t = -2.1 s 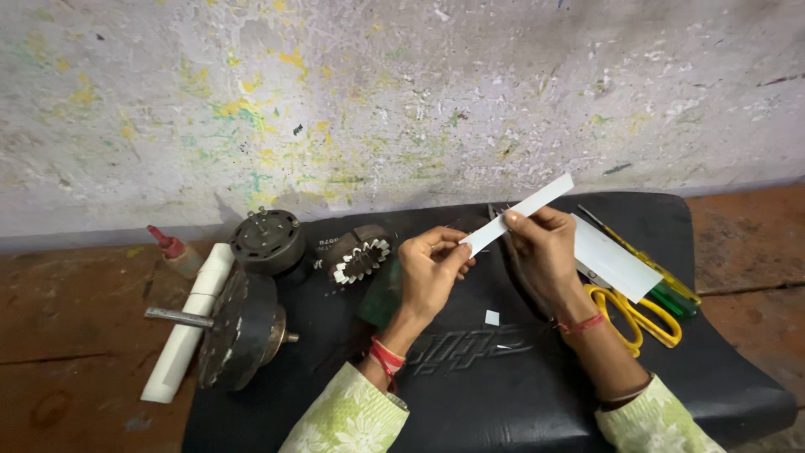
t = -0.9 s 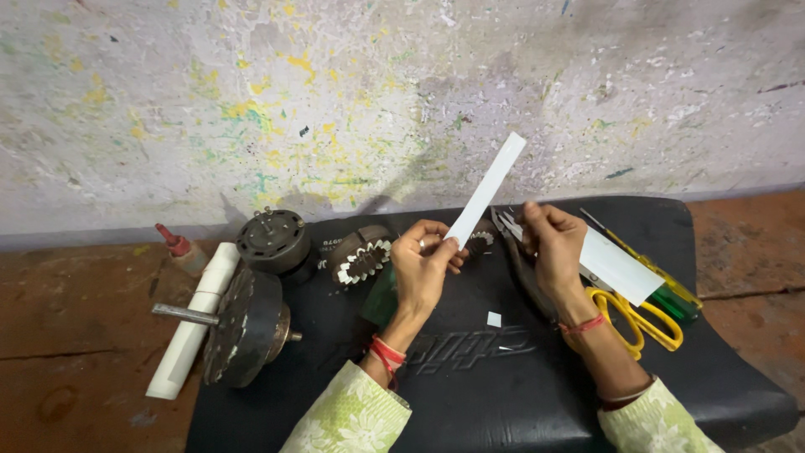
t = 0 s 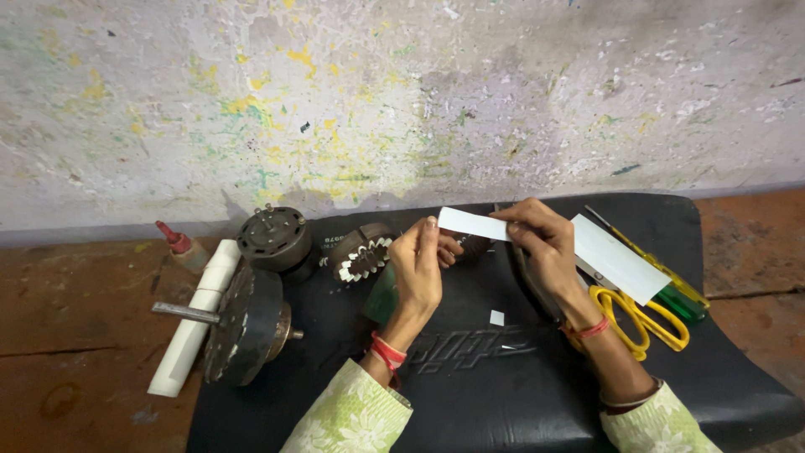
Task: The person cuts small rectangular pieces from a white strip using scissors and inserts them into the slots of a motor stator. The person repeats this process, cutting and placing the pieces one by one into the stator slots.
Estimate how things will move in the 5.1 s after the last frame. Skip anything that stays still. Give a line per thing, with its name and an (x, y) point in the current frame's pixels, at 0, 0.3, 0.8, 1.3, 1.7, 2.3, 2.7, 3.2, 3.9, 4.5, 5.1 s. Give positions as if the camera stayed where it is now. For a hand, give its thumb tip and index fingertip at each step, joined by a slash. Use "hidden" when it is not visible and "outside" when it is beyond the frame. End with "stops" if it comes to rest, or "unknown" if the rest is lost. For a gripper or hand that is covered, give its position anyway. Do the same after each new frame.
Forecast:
long white paper strip: (493, 229) (504, 232) (505, 222) (498, 225) (503, 222) (492, 212) (506, 213) (503, 207) (490, 181) (516, 227) (536, 243)
large yellow-handled scissors: (587, 293) (587, 293) (587, 293) (587, 293) (587, 293) (587, 293) (587, 293) (566, 282) (546, 323) (496, 327) (509, 318)
left hand: (431, 218)/(452, 236) (451, 228)/(459, 236) (453, 232)/(459, 236) (447, 228)/(452, 231) (446, 227)/(450, 227) (444, 225)/(448, 226) (465, 231)/(469, 234) (453, 228)/(462, 227) (428, 213)/(438, 215) (462, 235)/(470, 236) (488, 250)/(493, 257)
right hand: (514, 232)/(498, 220) (530, 227)/(510, 219) (570, 193)/(559, 184) (556, 197)/(568, 184) (548, 193)/(543, 197) (583, 187)/(590, 176) (583, 288)/(589, 282) (578, 324)/(596, 285) (584, 387)/(557, 336) (531, 405)/(498, 353) (551, 391)/(501, 335)

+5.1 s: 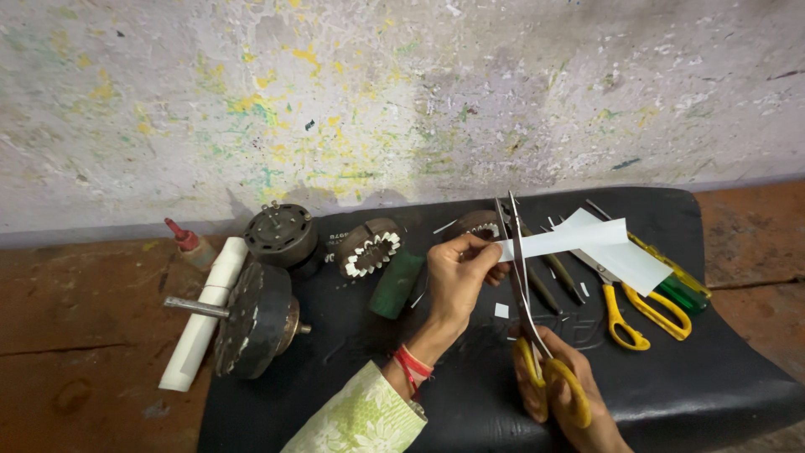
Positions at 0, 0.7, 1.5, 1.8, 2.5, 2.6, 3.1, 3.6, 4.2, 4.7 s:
long white paper strip: (561, 240) (563, 239) (569, 253) (571, 257) (529, 279) stops
large yellow-handled scissors: (525, 315) (525, 313) (531, 322) (530, 325) (548, 322) (577, 296) (591, 286) stops
small white paper piece: hidden hidden hidden hidden (511, 258) (506, 249) (491, 237) (476, 233) (471, 228) (480, 228)
left hand: (497, 245)/(502, 251) (504, 249)/(506, 257) (511, 258)/(510, 264) (512, 258)/(511, 264) (504, 254)/(511, 259) (495, 246)/(506, 249) (484, 241)/(489, 238) (470, 228)/(467, 233) (470, 231)/(467, 222) (473, 231)/(472, 223)
right hand: (563, 386)/(510, 329) (564, 388)/(508, 325) (560, 403)/(513, 340) (550, 403)/(513, 341) (536, 387)/(536, 333) (550, 359)/(591, 306) (588, 334)/(609, 312) (481, 241)/(473, 219) (483, 228)/(482, 219) (488, 228)/(484, 226)

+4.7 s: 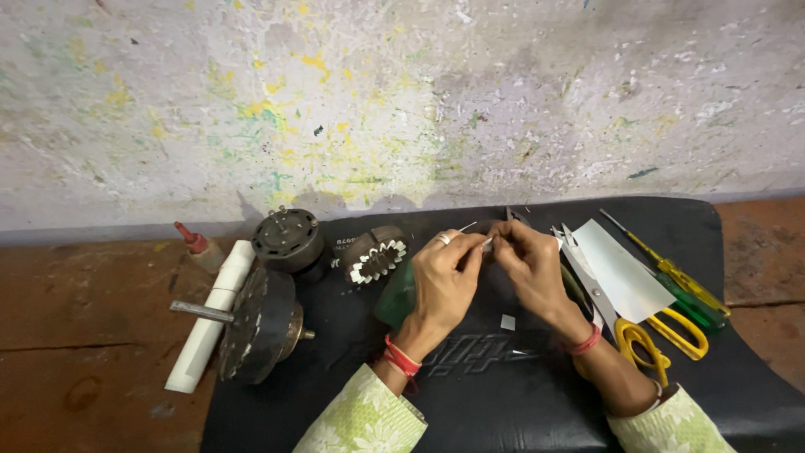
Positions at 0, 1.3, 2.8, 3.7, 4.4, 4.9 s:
right hand: (496, 240)/(492, 237) (510, 227)/(494, 242) (496, 250)/(490, 221) (489, 256)/(491, 239) stops

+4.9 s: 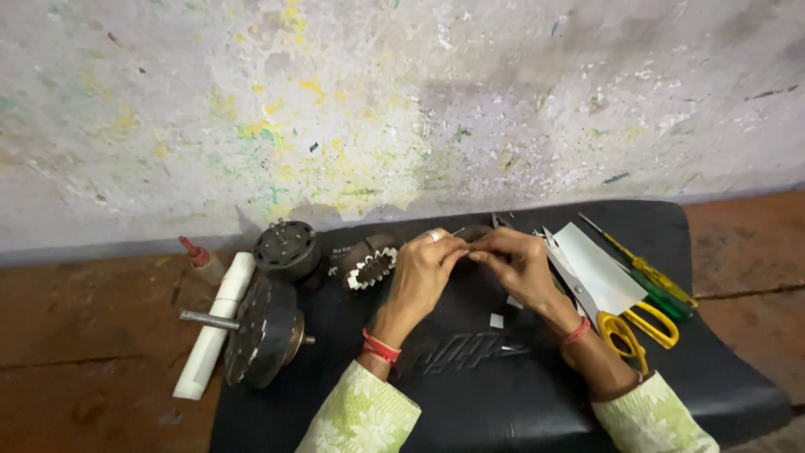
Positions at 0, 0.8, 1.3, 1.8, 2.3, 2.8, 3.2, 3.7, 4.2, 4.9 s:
small white paper piece: (469, 250) (457, 270) stops
left hand: (463, 250)/(463, 245) (455, 242)/(454, 225) (457, 243)/(457, 239) stops
right hand: (475, 257)/(473, 247) (467, 275)/(463, 276) (463, 269)/(460, 272) (465, 269)/(459, 270) (466, 268)/(461, 271) (463, 268)/(459, 270) (463, 266)/(461, 273) (460, 267)/(460, 272) (462, 266)/(459, 271) (451, 280)/(459, 271)

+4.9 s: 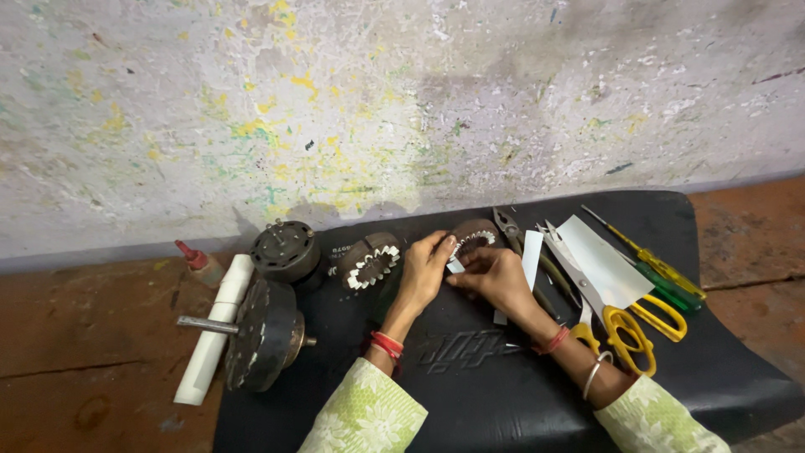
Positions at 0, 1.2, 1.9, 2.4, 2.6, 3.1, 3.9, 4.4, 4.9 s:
large yellow-handled scissors: (587, 291) (587, 291) (587, 289) (588, 289) (586, 293) (619, 268) (494, 281) (500, 284) (502, 289)
small white paper piece: (455, 266) (473, 242) (457, 235) (458, 237) (455, 236) (457, 237) (465, 234) (473, 242) (475, 246)
left hand: (452, 238)/(454, 236) (471, 242)/(469, 238) (456, 236)/(461, 230) (457, 238)/(457, 226) (456, 237)/(455, 225) (457, 233)/(453, 230) (459, 236)/(459, 227) (470, 244)/(470, 234) (470, 247)/(473, 238)
right hand: (453, 278)/(461, 268) (485, 254)/(493, 228) (576, 326)/(609, 313) (590, 333)/(620, 314) (600, 330)/(623, 312) (616, 332)/(638, 284) (484, 360)/(509, 289) (487, 361)/(511, 292) (490, 365)/(512, 298)

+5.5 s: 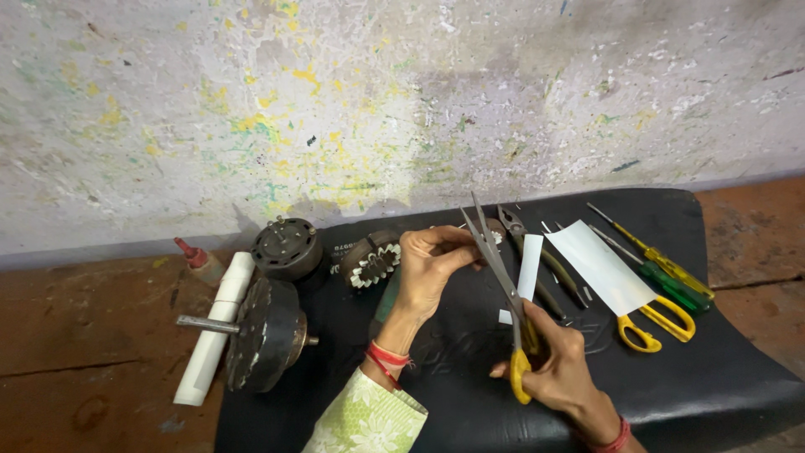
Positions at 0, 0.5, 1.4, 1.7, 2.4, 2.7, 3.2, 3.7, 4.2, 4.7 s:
large yellow-handled scissors: (509, 292) (513, 289) (586, 265) (596, 278) (586, 292) stops
small white paper piece: (482, 247) (480, 244) (478, 240) (476, 241) (476, 248) (472, 248) (478, 256) (478, 261) (474, 262) (470, 264)
left hand: (477, 249)/(479, 240) (479, 251)/(483, 245) (470, 238)/(471, 224) (468, 240)/(472, 225) (469, 242)/(467, 227) (464, 240)/(465, 227) (474, 265)/(473, 247) (471, 259)/(473, 254) (469, 259)/(470, 255) (460, 239)/(449, 205)
right hand: (500, 364)/(520, 301) (497, 359)/(521, 300) (567, 310)/(613, 266) (600, 322)/(619, 285) (488, 269)/(490, 232) (474, 260)/(475, 235) (484, 264)/(487, 250) (482, 267)/(482, 256) (478, 270)/(477, 262) (477, 271)/(479, 268)

